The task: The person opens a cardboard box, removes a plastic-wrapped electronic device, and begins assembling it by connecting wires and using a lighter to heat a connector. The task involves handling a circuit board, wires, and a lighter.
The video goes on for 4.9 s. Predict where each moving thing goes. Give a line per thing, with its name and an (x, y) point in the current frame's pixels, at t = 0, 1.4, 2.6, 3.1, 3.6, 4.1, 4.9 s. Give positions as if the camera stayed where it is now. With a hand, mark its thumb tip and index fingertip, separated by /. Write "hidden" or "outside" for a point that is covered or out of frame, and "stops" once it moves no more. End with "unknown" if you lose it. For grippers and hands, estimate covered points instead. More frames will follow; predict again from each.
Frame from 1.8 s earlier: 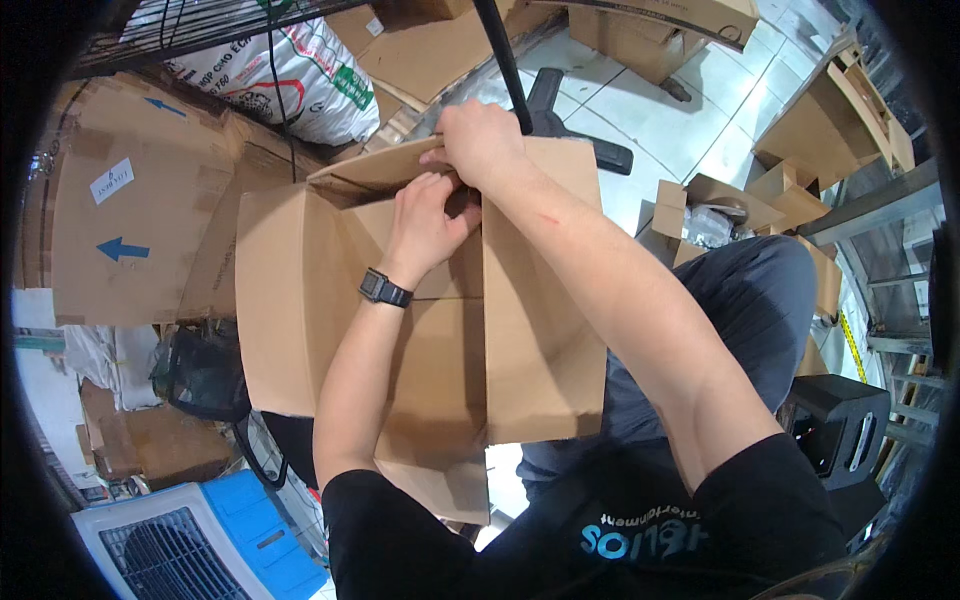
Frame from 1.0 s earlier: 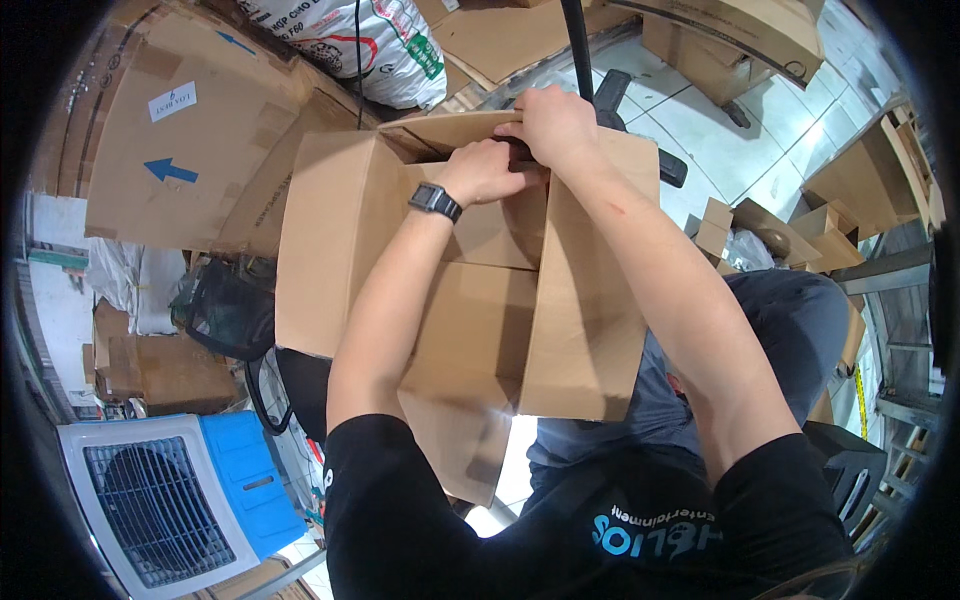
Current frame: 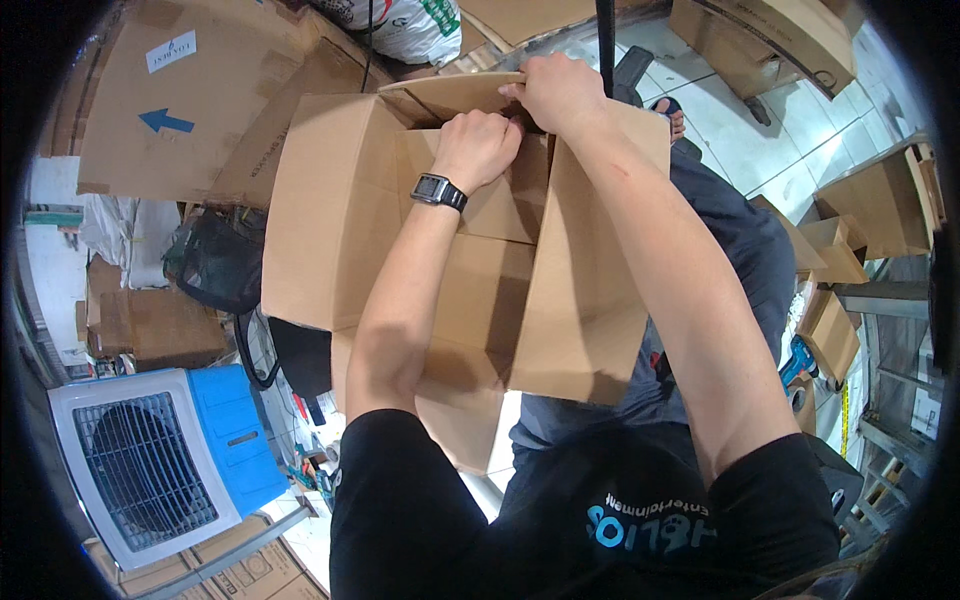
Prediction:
large open cardboard carton: (462, 252) (427, 275) (393, 277) (392, 279) (394, 270) (374, 275) (392, 259)
small brown cardboard box: (498, 198) (498, 198) (498, 198) (498, 198) (498, 198) (498, 198) (475, 213)
left hand: (510, 124)/(496, 140) (449, 191)/(409, 150) (348, 168)/(313, 158) (353, 168)/(321, 156) (350, 167)/(322, 153) (352, 168)/(321, 152) (412, 260)/(409, 247)
right hand: (503, 93)/(534, 84) (424, 155)/(426, 135) (377, 174)/(380, 147) (377, 164)/(410, 152) (411, 179)/(410, 148) (423, 253)/(397, 167) (407, 229)/(389, 162)

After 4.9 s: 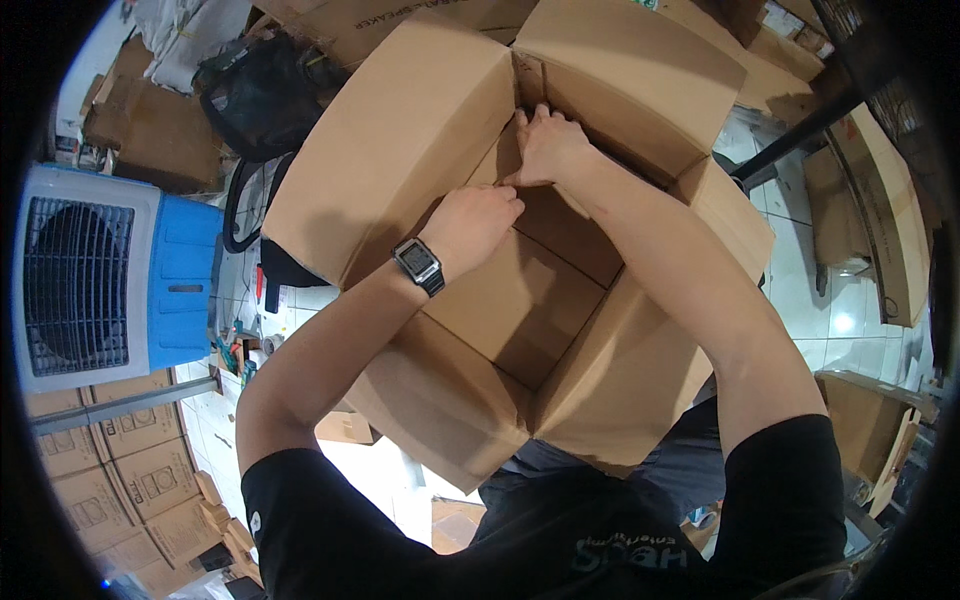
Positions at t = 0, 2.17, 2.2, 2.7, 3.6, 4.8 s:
left hand: (502, 230)/(506, 215) (498, 238)/(507, 230) (499, 240)/(507, 232) (498, 234)/(507, 224) (500, 229)/(505, 223) (519, 236)/(530, 206)
right hand: (506, 190)/(526, 109) (516, 151)/(531, 127) (514, 152)/(531, 127) (495, 153)/(545, 133) (521, 159)/(550, 131) (521, 153)/(551, 129)

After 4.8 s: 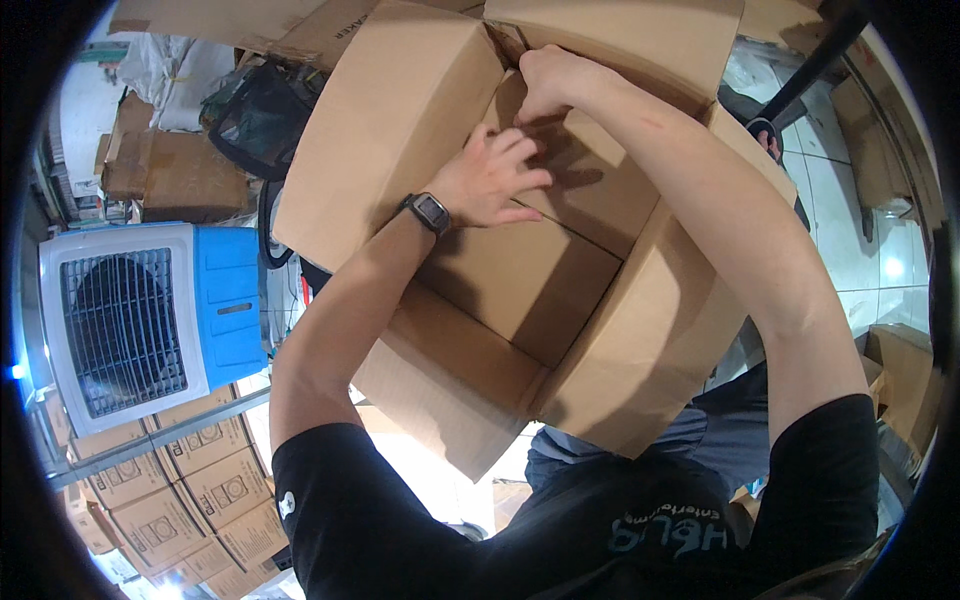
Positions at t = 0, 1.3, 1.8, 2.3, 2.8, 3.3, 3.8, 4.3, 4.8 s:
small brown cardboard box: (579, 168) (581, 164) (576, 163) (589, 159) (579, 160) (576, 160) (559, 155) (553, 157) (550, 159)
left hand: (537, 214)/(542, 181) (546, 224)/(569, 168) (494, 117)/(511, 99) (545, 211)/(532, 128) (521, 184)/(539, 155) (516, 201)/(540, 199) (521, 226)/(533, 207) (525, 224)/(519, 208) (537, 219)/(526, 213)
right hand: (523, 129)/(550, 98) (516, 102)/(543, 74) (477, 98)/(509, 83) (558, 134)/(560, 114) (549, 117)/(552, 106) (541, 136)/(553, 85) (556, 118)/(551, 111) (545, 132)/(541, 82) (548, 117)/(548, 106)

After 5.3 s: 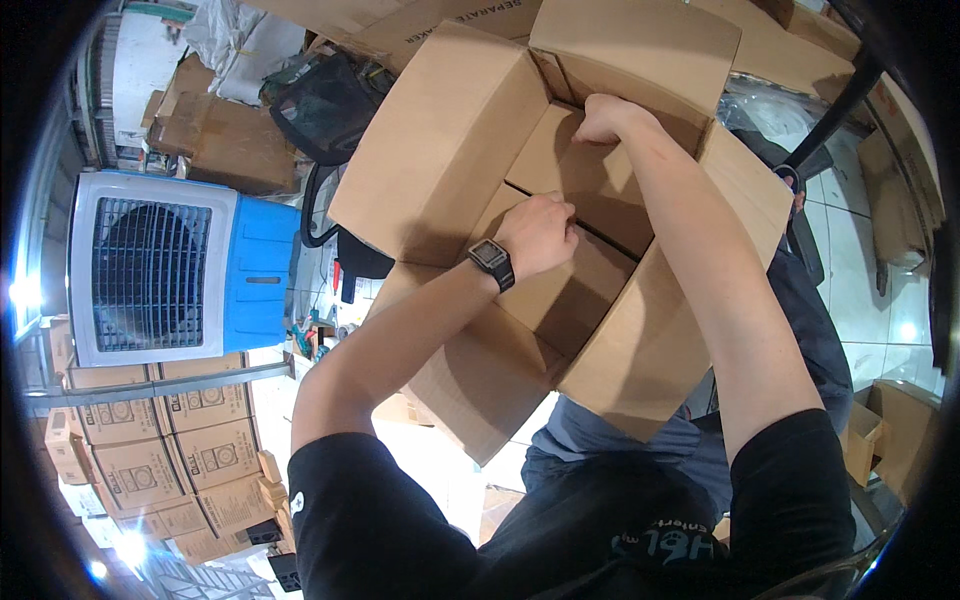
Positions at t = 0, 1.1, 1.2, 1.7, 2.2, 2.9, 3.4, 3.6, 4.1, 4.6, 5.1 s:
small brown cardboard box: (585, 177) (598, 184) (600, 184) (606, 180) (602, 178) (598, 176) (599, 175) (597, 175) (602, 179) (591, 182) (599, 179)
left hand: (570, 227)/(563, 222) (565, 214)/(566, 200) (559, 214)/(553, 197) (574, 218)/(555, 202) (575, 217)/(555, 202) (563, 220)/(579, 234) (556, 207)/(568, 220) (555, 204)/(570, 219) (568, 219)/(581, 191) (548, 208)/(542, 201) (548, 204)/(544, 200)
right hand: (582, 144)/(590, 131) (577, 133)/(575, 127) (578, 131)/(577, 125) (572, 129)/(587, 112) (579, 138)/(587, 115) (576, 139)/(588, 105) (579, 139)/(589, 112) (580, 139)/(588, 115) (593, 155)/(596, 130) (584, 177)/(579, 114) (569, 216)/(573, 110)

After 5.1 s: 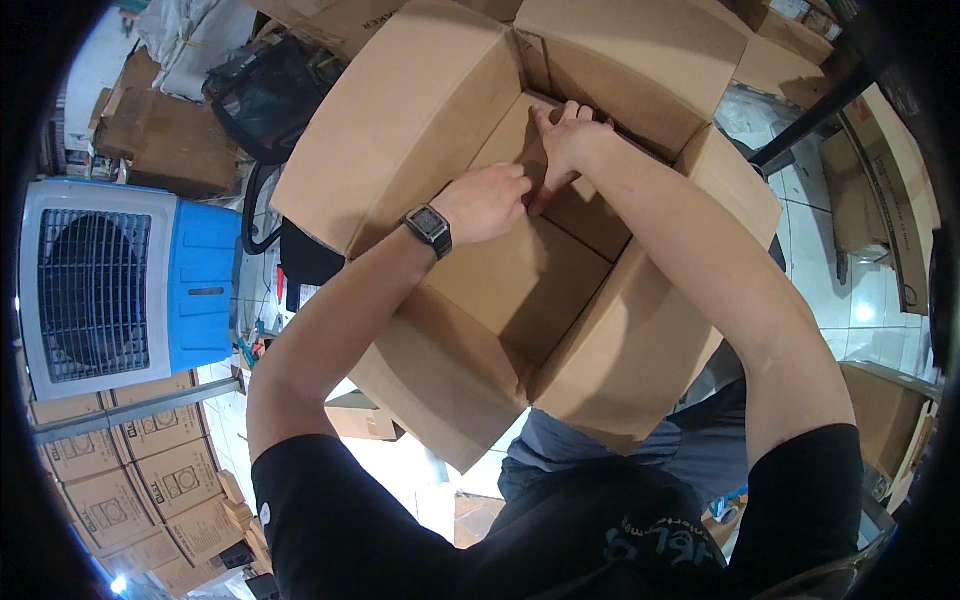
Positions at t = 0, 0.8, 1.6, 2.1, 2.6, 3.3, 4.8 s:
small brown cardboard box: (570, 177) (574, 180) (577, 164) (571, 159) (569, 165) (535, 166) (818, 473)
left hand: (517, 204)/(511, 200) (525, 201)/(513, 202) (523, 186)/(516, 195) (514, 191)/(509, 201) (540, 232)/(525, 213) (515, 247)/(499, 224) unknown
right hand: (538, 217)/(542, 104) (557, 180)/(534, 104) (514, 196)/(488, 176) (522, 213)/(490, 191) (574, 202)/(563, 122) (523, 205)/(533, 145) (665, 494)/(855, 395)

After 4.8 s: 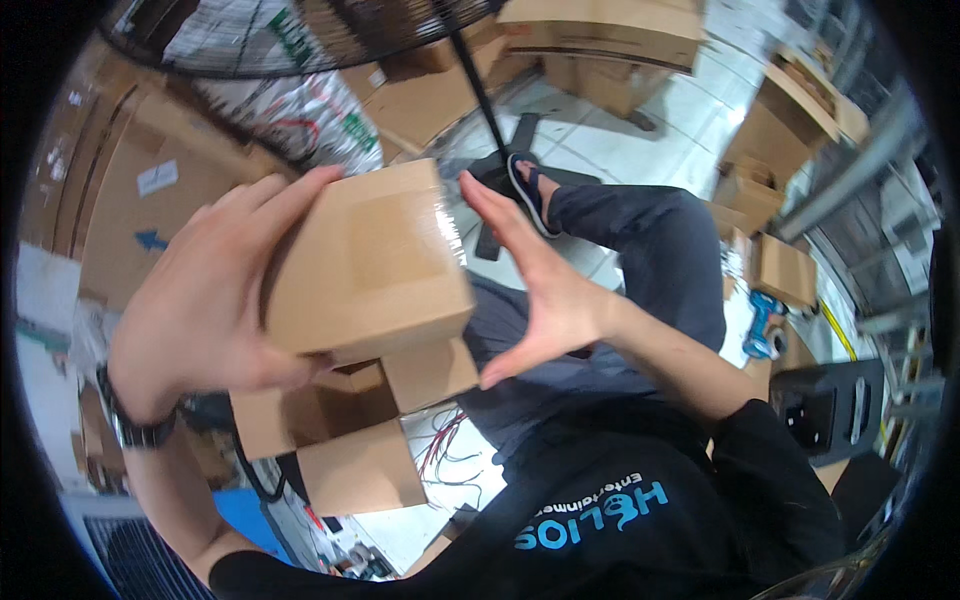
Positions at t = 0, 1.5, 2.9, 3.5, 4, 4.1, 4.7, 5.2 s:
small brown cardboard box: (367, 262) (638, 250) (632, 289) (648, 301) stops
left hand: (301, 364)/(314, 180) (649, 271)/(629, 223) (606, 285)/(596, 267) (634, 251)/(631, 247) (647, 255)/(639, 247) (647, 255)/(640, 247) (648, 281)/(632, 253) (631, 260)/(626, 250)
right hand: (492, 374)/(478, 194) (646, 268)/(646, 269) (655, 295)/(664, 288) (650, 302)/(660, 297) (659, 296)/(669, 296) (661, 295)/(670, 295) (686, 276)/(682, 283) (699, 261)/(692, 275)

